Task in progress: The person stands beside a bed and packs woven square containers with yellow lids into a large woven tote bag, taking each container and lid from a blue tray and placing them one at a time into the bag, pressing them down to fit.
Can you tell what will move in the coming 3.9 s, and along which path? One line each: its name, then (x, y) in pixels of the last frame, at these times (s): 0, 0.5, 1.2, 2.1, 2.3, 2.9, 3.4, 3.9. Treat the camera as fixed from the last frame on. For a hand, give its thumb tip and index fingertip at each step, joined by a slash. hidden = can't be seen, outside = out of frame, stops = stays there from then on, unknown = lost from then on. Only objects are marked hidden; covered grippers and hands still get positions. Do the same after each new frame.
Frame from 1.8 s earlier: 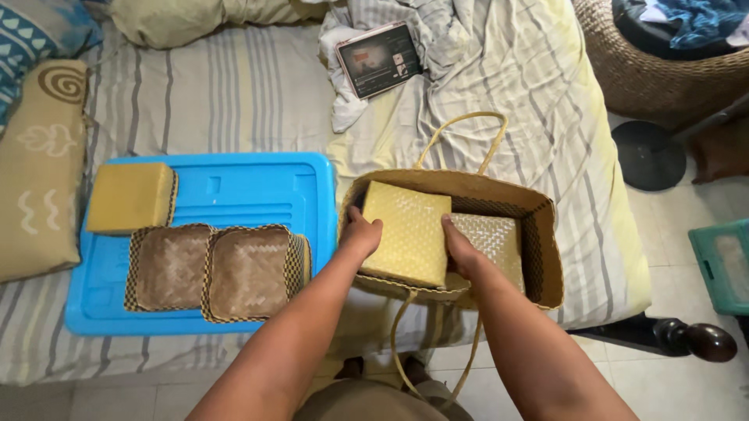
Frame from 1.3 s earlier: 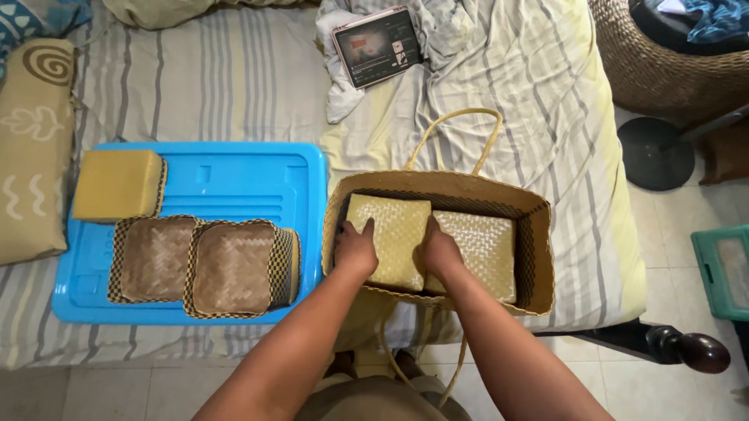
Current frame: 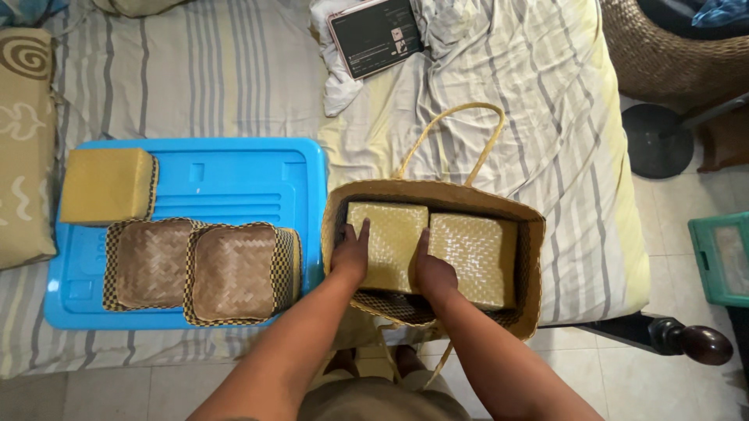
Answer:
left hand: (353, 255)/(364, 216) (362, 271)/(370, 214) (411, 216)/(436, 218) (229, 276)/(309, 240) (166, 316)/(241, 263) outside/(31, 330) outside (101, 251)/(113, 240)
right hand: (421, 269)/(433, 229) (428, 272)/(437, 233) (395, 244)/(409, 214) (332, 329)/(308, 282) (307, 312)/(298, 258) (219, 263)/(194, 256) (230, 256)/(197, 235) (182, 252)/(194, 226)

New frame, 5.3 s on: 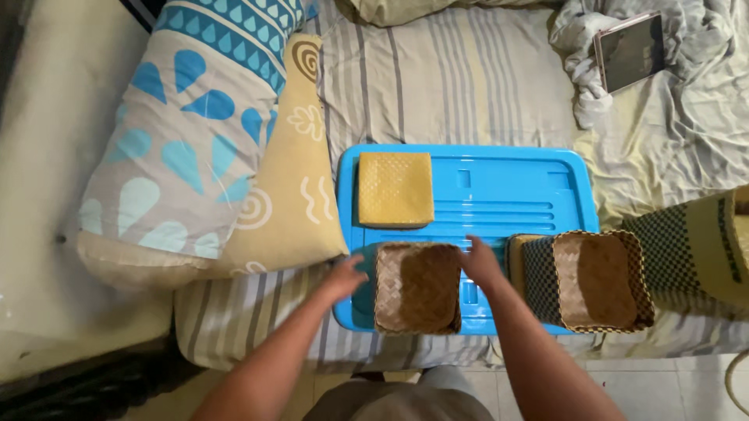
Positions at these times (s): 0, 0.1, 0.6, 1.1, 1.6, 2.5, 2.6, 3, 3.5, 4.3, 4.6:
yellow woven lid: (396, 188) (396, 188) (393, 190) (415, 181) (416, 260) (415, 270) (420, 269) (420, 281) stops
left hand: (370, 275)/(365, 256) (365, 245)/(361, 228) (374, 223)/(355, 206) (363, 226)/(354, 218) (365, 303)/(349, 286) (376, 293)/(369, 283) (382, 290)/(374, 285) (384, 303)/(372, 290) (381, 307)/(371, 291) (379, 312)/(372, 301) (379, 319)/(370, 305)
right hand: (451, 244)/(466, 228) (448, 228)/(458, 212) (416, 210)/(424, 200) (457, 213)/(458, 207) (464, 285)/(453, 273) (460, 293)/(455, 289) (466, 289)/(459, 289) (460, 300)/(453, 300) (458, 301)/(449, 299) (450, 308)/(444, 302) (452, 307)/(448, 293)

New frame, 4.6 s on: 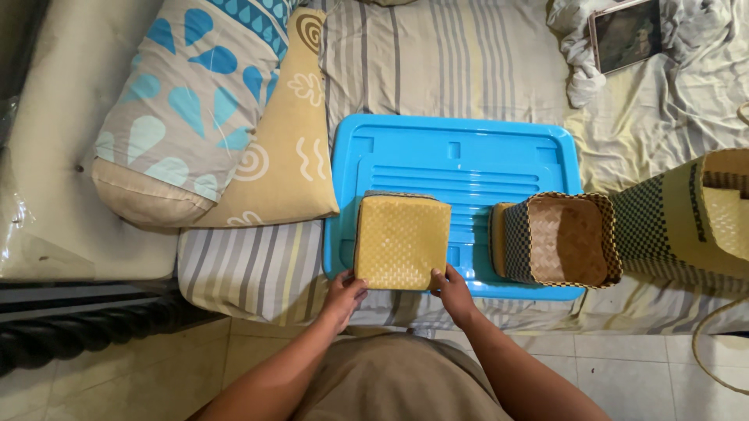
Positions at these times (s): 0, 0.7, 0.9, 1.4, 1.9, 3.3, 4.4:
yellow woven lid: (401, 242) (401, 246) (404, 236) (404, 220) (407, 221) stops
left hand: (366, 277)/(359, 266) (366, 281)/(362, 266) (366, 271)/(360, 260) (358, 236)/(354, 230) (377, 191)/(360, 180) (374, 184)/(371, 188) (381, 210)/(363, 203)
right hand: (435, 269)/(434, 258) (434, 272)/(431, 262) (435, 265)/(435, 256) (444, 241)/(438, 242) (448, 239)/(446, 230) (459, 229)/(446, 235) (454, 213)/(459, 202)

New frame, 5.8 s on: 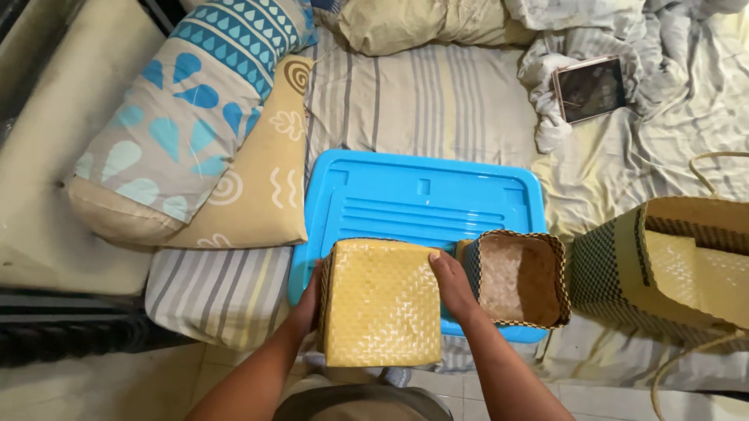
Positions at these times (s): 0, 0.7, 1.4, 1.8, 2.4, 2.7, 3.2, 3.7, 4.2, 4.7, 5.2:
checkered woven basket: (324, 298) (327, 296) (330, 293) hidden hidden hidden hidden hidden hidden (713, 320) hidden
yellow woven lid: (383, 304) (357, 299) (376, 329) (459, 369) outside outside outside outside outside (746, 262) (726, 285)
left hand: (318, 260)/(350, 264) (310, 246)/(341, 256) (344, 256)/(373, 274) (438, 300)/(460, 327) (538, 405)/(552, 398) (561, 389)/(565, 382) (625, 375)/(622, 377) (735, 369)/(726, 381) outside (700, 228)/(685, 237) (681, 251)/(662, 262)
right hand: (433, 254)/(417, 252) (417, 267)/(407, 259) (448, 315)/(444, 303) outside/(538, 390) outside outside outside outside outside outside outside

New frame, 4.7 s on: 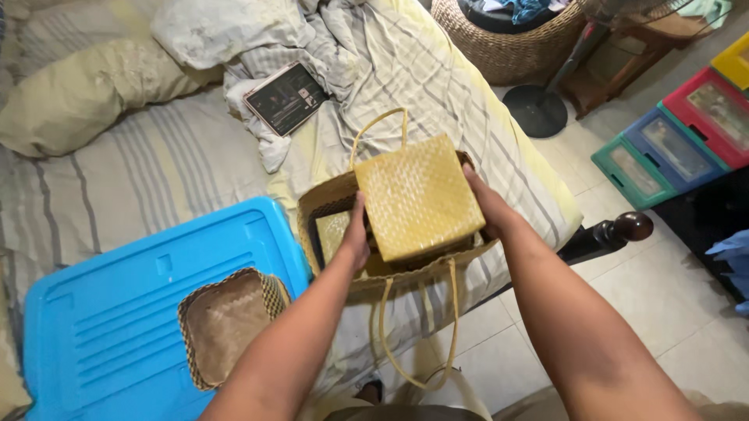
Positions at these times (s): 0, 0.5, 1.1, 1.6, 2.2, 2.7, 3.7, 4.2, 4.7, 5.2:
checkered woven basket: (431, 251) hidden hidden hidden hidden (387, 229) stops
yellow woven lid: (419, 196) (430, 218) (429, 214) stops
checkered woven basket: (231, 326) (231, 326) (231, 326) (231, 326) (231, 326) (231, 326) (234, 319) (235, 319) (115, 350) (82, 375)
left hand: (359, 193)/(380, 195) (387, 207)/(396, 217) (392, 208)/(382, 211) (386, 199)/(373, 185) (415, 205)/(425, 193) (258, 268)/(296, 230) (204, 338)/(199, 327) (214, 347)/(215, 334) (109, 375)/(112, 359) (108, 368)/(78, 349)
right hand: (466, 169)/(442, 180) (459, 192)/(471, 176) (460, 191)/(470, 174) (461, 181)/(463, 162) (436, 183)/(420, 158) (316, 325)/(285, 272) (278, 296)/(291, 270) (285, 293)/(291, 282) (177, 323)/(182, 307) (202, 325)/(218, 308)

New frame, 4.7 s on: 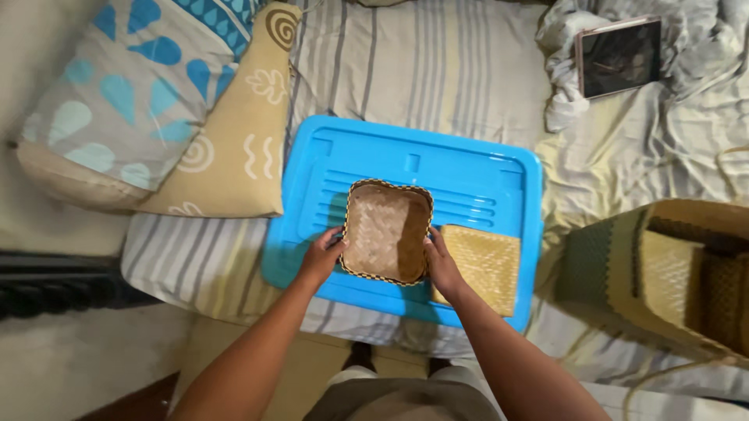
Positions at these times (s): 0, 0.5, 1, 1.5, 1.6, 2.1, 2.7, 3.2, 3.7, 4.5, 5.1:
checkered woven basket: (386, 232) (371, 242) (371, 242) (371, 242) (371, 242) (371, 242) (371, 242) hidden hidden (377, 285) (456, 267)
yellow woven lid: (481, 269) (481, 269) (469, 273) (483, 257) (473, 245) (381, 217) (381, 239) (383, 229) (382, 224) (386, 240) (408, 226)
left hand: (349, 239)/(348, 224) (366, 239)/(357, 211) (438, 288)/(423, 255) (444, 272)/(433, 248) (428, 261)/(417, 237) (337, 224)/(333, 213) (338, 254)/(332, 240) (349, 257)/(339, 244) (343, 251)/(336, 240) (355, 238)/(358, 241) (374, 239)/(397, 258)
right hand: (424, 234)/(423, 219) (437, 247)/(442, 236) (508, 283)/(515, 269) (523, 278)/(524, 270) (515, 269)/(518, 259) (420, 227)/(426, 228) (414, 260)/(425, 250) (417, 256)/(418, 247) (422, 249)/(424, 242) (431, 234)/(419, 244) (484, 251)/(492, 229)

